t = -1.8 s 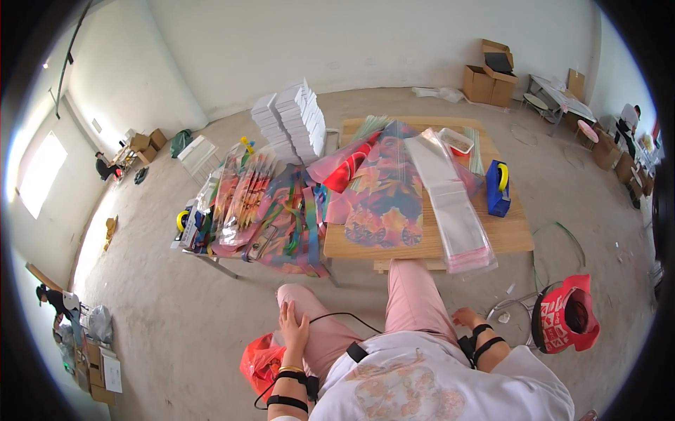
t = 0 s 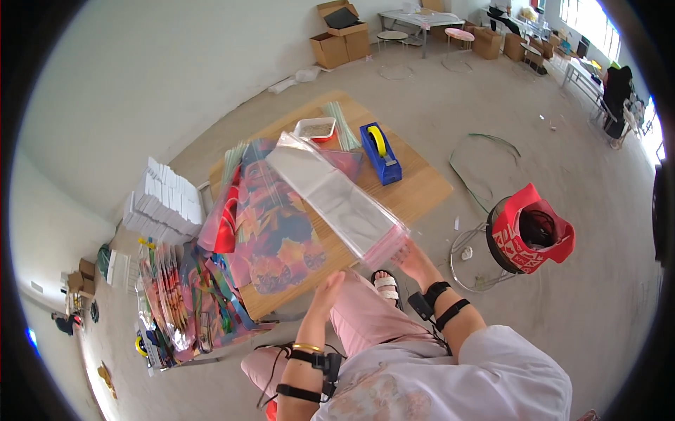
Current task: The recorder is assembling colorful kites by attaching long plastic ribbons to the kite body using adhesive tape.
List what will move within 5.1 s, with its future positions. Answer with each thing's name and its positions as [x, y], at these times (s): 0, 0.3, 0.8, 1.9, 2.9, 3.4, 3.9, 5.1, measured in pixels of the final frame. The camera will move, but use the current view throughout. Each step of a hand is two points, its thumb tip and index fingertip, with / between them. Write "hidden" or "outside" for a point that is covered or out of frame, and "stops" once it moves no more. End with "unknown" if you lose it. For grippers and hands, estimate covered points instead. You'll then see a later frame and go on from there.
stack of clear plastic bags: [335, 198] [346, 200] [347, 197] [344, 196] [341, 185] [340, 178] [334, 193] [231, 300]
left hand: [342, 276]/[340, 272] [365, 258]/[368, 263] [378, 251]/[378, 253] [367, 250]/[370, 250] [371, 217]/[377, 221] [370, 221]/[373, 220] [351, 232]/[355, 223] [263, 383]/[259, 373]
right hand: [410, 239]/[401, 238] [406, 241]/[401, 242] [397, 237]/[394, 240] [395, 238]/[391, 239] [405, 233]/[402, 227] [424, 189]/[403, 202] [353, 169]/[341, 185] [218, 227]/[216, 227]

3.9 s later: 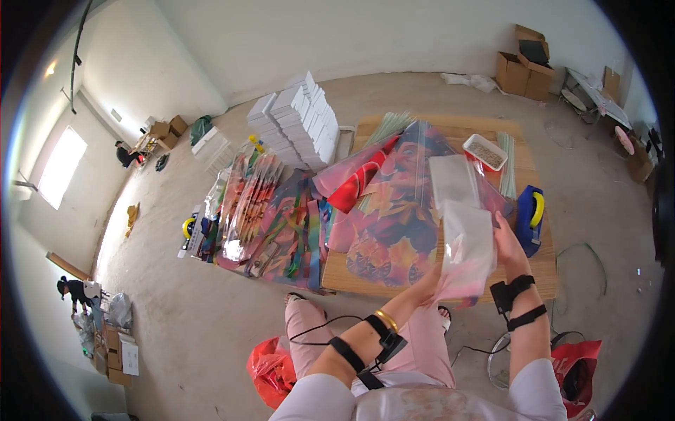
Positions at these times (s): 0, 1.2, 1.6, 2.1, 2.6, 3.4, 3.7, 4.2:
stack of clear plastic bags: [464, 223] [311, 265] [264, 306] [227, 195] [258, 204] [277, 208] stops
left hand: [459, 273]/[465, 265] [285, 351]/[288, 340] [254, 363]/[261, 353] [223, 239]/[226, 229] [253, 229]/[259, 229] [274, 245]/[264, 242] [279, 259]/[262, 245] [350, 300]/[348, 286]
right hand: [493, 213]/[473, 219] [344, 189]/[341, 186] [289, 236]/[290, 234] [254, 156]/[260, 158] [326, 249]/[326, 252] [339, 265]/[336, 269] [365, 257]/[361, 259] [437, 271]/[436, 268]

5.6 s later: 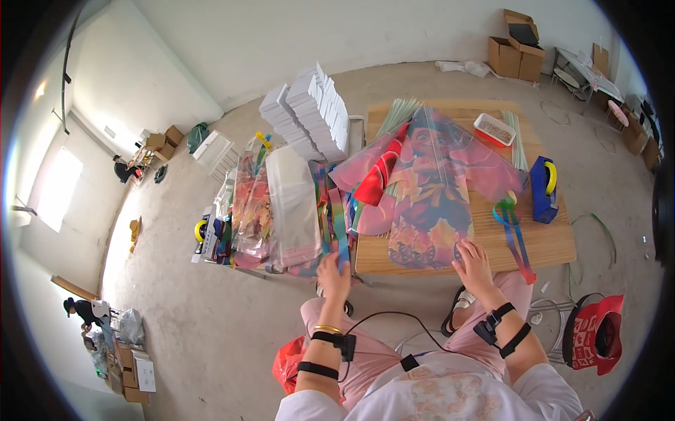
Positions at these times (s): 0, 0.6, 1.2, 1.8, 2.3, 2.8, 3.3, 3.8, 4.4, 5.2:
bunch of rainbow ribbons: [339, 223] [339, 223] [339, 223] [340, 223] [335, 224] [330, 228] [319, 236] [336, 236] [341, 257] [330, 218]
left hand: [348, 263]/[336, 251] [352, 260]/[335, 258] [351, 264]/[339, 263] [353, 252]/[337, 246] [336, 243]/[331, 244] [336, 247]/[331, 245] [314, 232]/[327, 224] [343, 250]/[352, 249] [334, 284]/[340, 282] [326, 324]/[330, 327]
right hand: [455, 263]/[460, 246] [447, 265]/[449, 253] [440, 270]/[442, 264] [423, 258]/[424, 253] [351, 246]/[355, 245] [332, 238]/[338, 245] [328, 241]/[326, 245] [344, 233]/[342, 236] [344, 238]/[342, 234] [326, 129]/[320, 141]

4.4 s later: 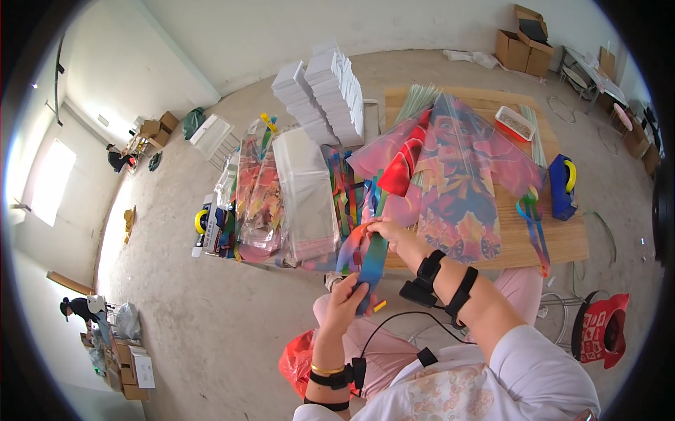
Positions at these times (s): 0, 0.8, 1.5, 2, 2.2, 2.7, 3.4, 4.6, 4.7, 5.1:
bunch of rainbow ribbons: [369, 253] [358, 210] [349, 195] [351, 206] [351, 205] [351, 204] [349, 209] [354, 206] stops
single rainbow ribbon: hidden hidden hidden hidden hidden hidden [352, 204] [403, 47] [425, 41] [465, 65]
left hand: [363, 283]/[369, 279] [349, 324]/[353, 327] [360, 267]/[361, 273] [363, 257]/[367, 259] [362, 255]/[365, 257] [363, 254]/[363, 253] [355, 255]/[355, 256] [359, 272]/[358, 251] [359, 271]/[358, 251] [357, 263]/[352, 248]
right hand: [365, 230]/[362, 226] [353, 111]/[346, 123] [339, 131]/[348, 135] [371, 251]/[374, 252] [361, 260]/[369, 264] [360, 248]/[367, 253] [355, 190]/[359, 197] outside outside outside

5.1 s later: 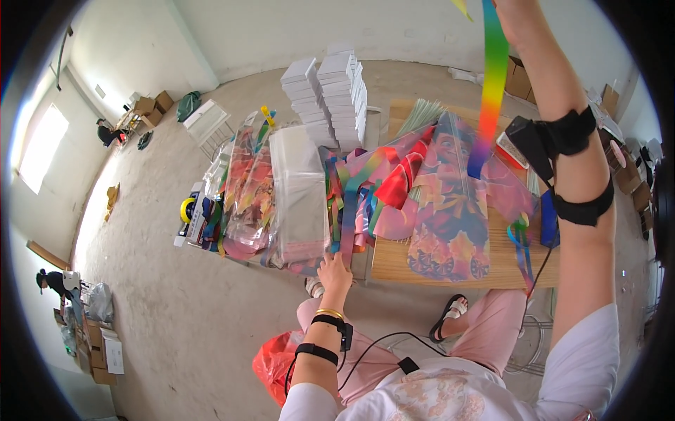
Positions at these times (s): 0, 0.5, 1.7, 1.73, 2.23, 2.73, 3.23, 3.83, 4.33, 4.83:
single rainbow ribbon: [493, 93] [446, 90] [378, 285] [375, 285] [324, 288] [307, 289] [332, 325] [361, 297] [399, 316] [442, 311]
left hand: [344, 269]/[340, 254] [352, 260]/[344, 246] [334, 260]/[379, 241] [326, 256]/[361, 233] [267, 273]/[265, 260] [234, 290]/[230, 277] [298, 297]/[287, 273] [365, 301]/[349, 275] [401, 307]/[396, 282] [445, 308]/[445, 284]
right hand: outside outside/[410, 3] [425, 323]/[426, 320] [426, 328]/[426, 325] [444, 316]/[449, 314] [456, 307]/[456, 306] [430, 292]/[429, 278] [400, 295]/[395, 293] [414, 312]/[412, 301] [450, 311]/[450, 306]

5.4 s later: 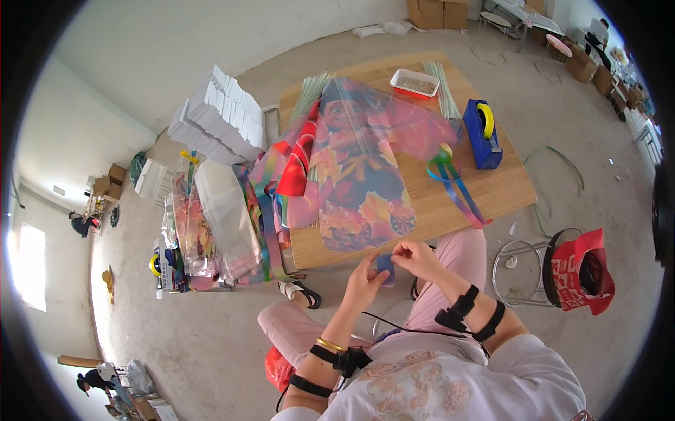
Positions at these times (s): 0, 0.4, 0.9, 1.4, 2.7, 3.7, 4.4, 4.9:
single rainbow ribbon: [385, 267] [389, 256] [391, 255] [390, 256] [390, 254] [390, 259] [395, 258] [398, 258]
left hand: [385, 273]/[377, 253] [389, 277]/[376, 259] [392, 275]/[387, 246] stops
right hand: [392, 259]/[397, 258] [392, 241]/[396, 239] [393, 237]/[398, 237] [395, 239]/[400, 237] [394, 236]/[399, 235] [410, 216]/[417, 215] [494, 148]/[495, 149] [494, 149]/[495, 154]

